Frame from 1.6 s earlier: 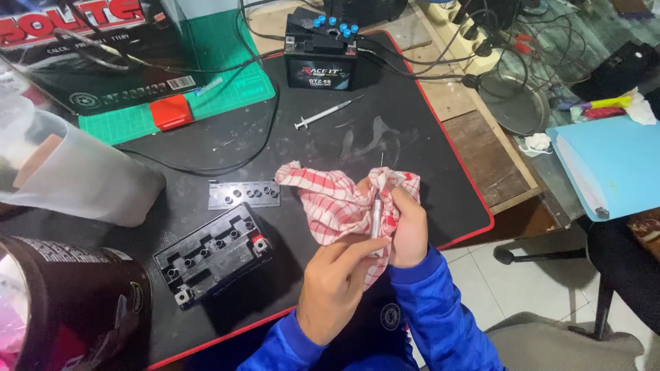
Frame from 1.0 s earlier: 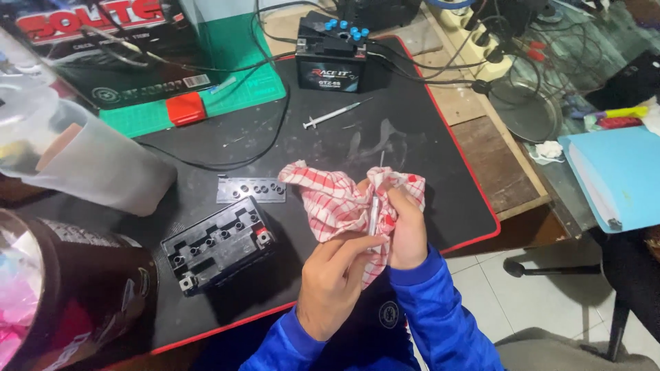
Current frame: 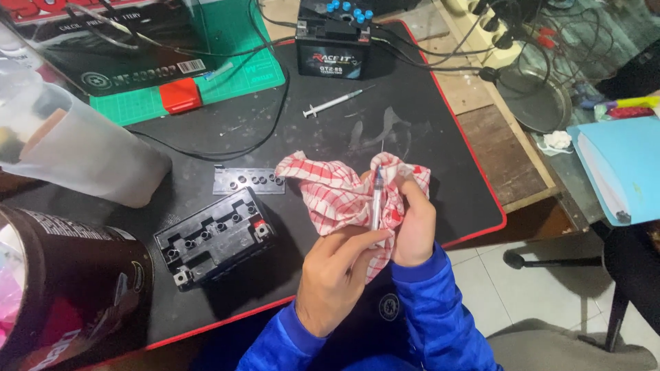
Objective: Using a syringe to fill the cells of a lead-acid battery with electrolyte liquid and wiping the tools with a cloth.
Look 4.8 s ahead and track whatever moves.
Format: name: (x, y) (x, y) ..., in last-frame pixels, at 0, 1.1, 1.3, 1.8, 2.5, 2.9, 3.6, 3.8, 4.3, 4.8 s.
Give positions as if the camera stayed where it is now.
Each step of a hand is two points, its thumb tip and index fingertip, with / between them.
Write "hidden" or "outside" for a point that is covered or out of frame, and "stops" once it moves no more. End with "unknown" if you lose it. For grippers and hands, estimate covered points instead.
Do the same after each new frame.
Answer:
right hand: (395, 175)/(371, 175) (394, 182)/(371, 185) (393, 178)/(371, 186) (397, 180)/(372, 183) (394, 185)/(389, 199) (390, 181)/(367, 193) (387, 181)/(372, 205) (388, 177)/(370, 205) (392, 178)/(370, 194) (393, 180)/(373, 202)

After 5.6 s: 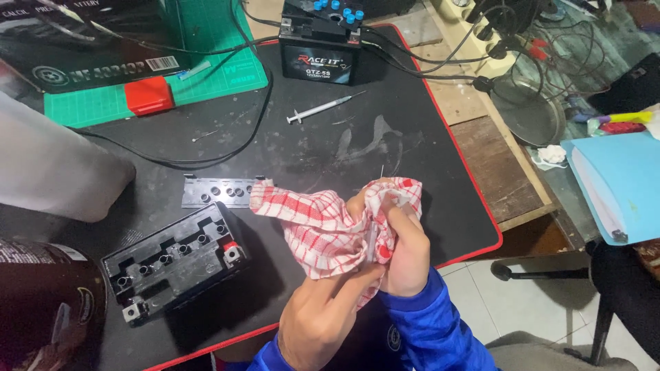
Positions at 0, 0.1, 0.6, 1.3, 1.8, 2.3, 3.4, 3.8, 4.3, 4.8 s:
left hand: (359, 271)/(377, 266) (365, 272)/(377, 266) (366, 274)/(376, 266) (362, 274)/(368, 267) (364, 281)/(371, 273) (351, 273)/(374, 269) (363, 270)/(380, 266) (358, 274)/(378, 266) (360, 271)/(379, 264) (372, 275)/(381, 269)
right hand: (382, 197)/(359, 225) (387, 204)/(361, 224) (392, 192)/(360, 205) (409, 209)/(389, 193) (397, 205)/(369, 188) (401, 200)/(375, 223) (387, 200)/(360, 229) (386, 199)/(365, 231) (397, 193)/(364, 224) (396, 199)/(372, 225)

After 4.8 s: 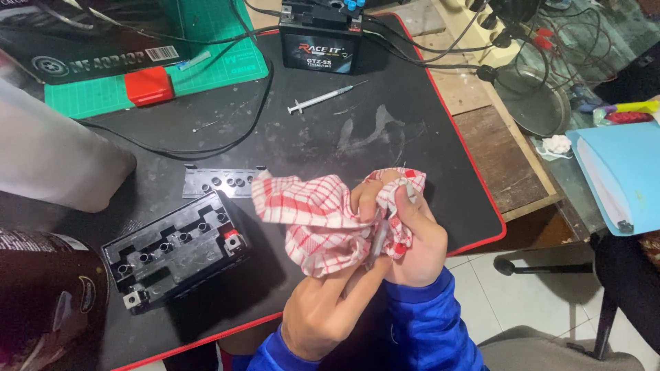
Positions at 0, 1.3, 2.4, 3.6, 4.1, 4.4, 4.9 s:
red and white checkered cloth: (336, 218) (331, 228) (333, 225) (332, 228) (330, 233) (330, 233) (339, 217)
right hand: (398, 187)/(374, 213) (391, 187)/(380, 214) (388, 189)/(360, 218) (401, 206)/(389, 222) (392, 203)/(385, 225) (391, 204)/(382, 223) (397, 188)/(373, 218)

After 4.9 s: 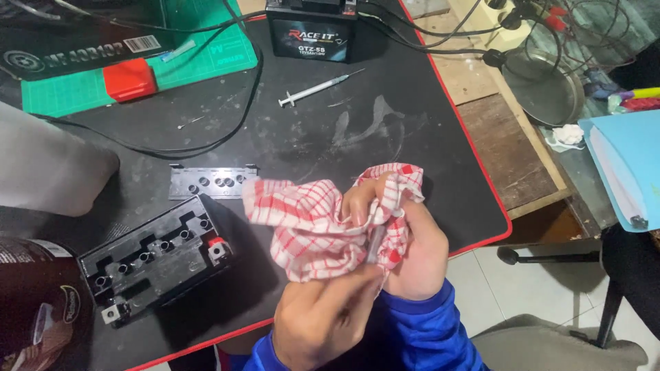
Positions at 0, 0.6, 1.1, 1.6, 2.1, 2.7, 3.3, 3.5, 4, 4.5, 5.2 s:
red and white checkered cloth: (330, 225) (330, 215) (326, 213) (321, 214) (317, 219) (309, 222) (311, 220) (315, 216) (316, 219) (310, 221) (308, 218)
left hand: (378, 277)/(373, 267) (359, 255)/(354, 249) (352, 258)/(342, 274) (356, 256)/(352, 247) (350, 258)/(334, 280) (345, 258)/(335, 276) (352, 255)/(348, 264) (353, 255)/(353, 255) (346, 250)/(336, 278) (339, 248)/(332, 277) (349, 253)/(342, 241)
right hand: (393, 192)/(368, 225) (383, 211)/(351, 218) (378, 236)/(365, 245) (378, 224)/(360, 220) (367, 236)/(358, 232) (356, 252)/(350, 241) (364, 242)/(352, 234) (362, 228)/(357, 228) (351, 228)/(346, 230) (341, 231)/(341, 232) (355, 218)/(328, 209)

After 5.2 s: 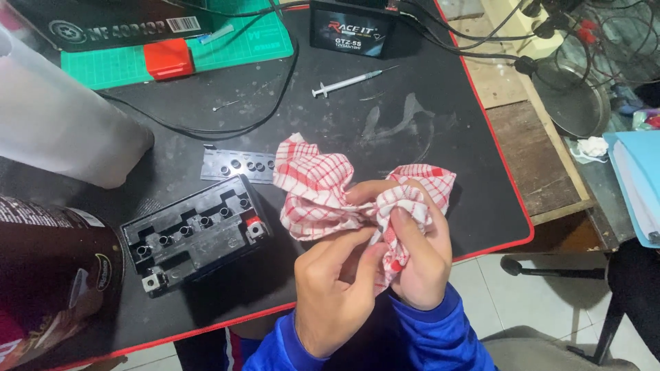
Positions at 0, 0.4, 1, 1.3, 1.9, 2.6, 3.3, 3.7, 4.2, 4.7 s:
red and white checkered cloth: (346, 206) (345, 211) (342, 209) (347, 207) (347, 207) (344, 207) (330, 211) (330, 215) (328, 216) (336, 209)
left hand: (380, 245)/(374, 232) (376, 241)/(379, 256) (377, 245)/(366, 274) (375, 244)/(378, 227) (385, 247)/(382, 237) (384, 247)/(380, 243) (375, 255)/(365, 251) (356, 246)/(354, 242) (354, 239)/(353, 241) (368, 245)/(362, 235)
right hand: (395, 209)/(366, 199) (386, 217)/(367, 211) (394, 218)/(362, 221) (410, 203)/(369, 212) (403, 206)/(370, 223) (402, 207)/(366, 220) (383, 219)/(351, 219) (360, 216)/(341, 208) (356, 220)/(336, 212) (376, 210)/(346, 201)

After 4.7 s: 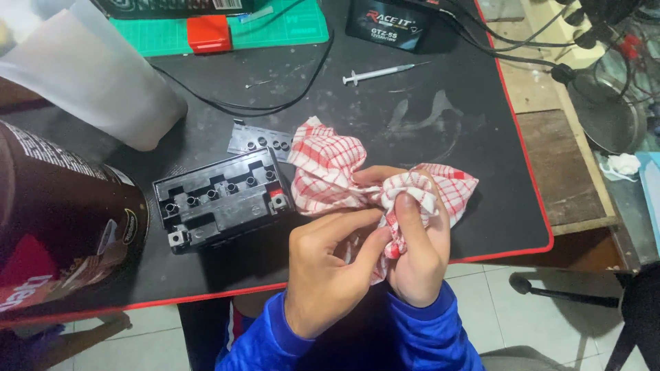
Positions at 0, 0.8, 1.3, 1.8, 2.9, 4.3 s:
left hand: (387, 230)/(382, 219) (397, 235)/(397, 229) (393, 234)/(392, 228) (392, 235)/(396, 228) (394, 232)/(393, 226) (399, 238)/(394, 235)
right hand: (401, 194)/(371, 183) (416, 208)/(380, 192) (409, 202)/(374, 195) (409, 202)/(375, 195) (409, 206)/(374, 206) (420, 197)/(387, 197)

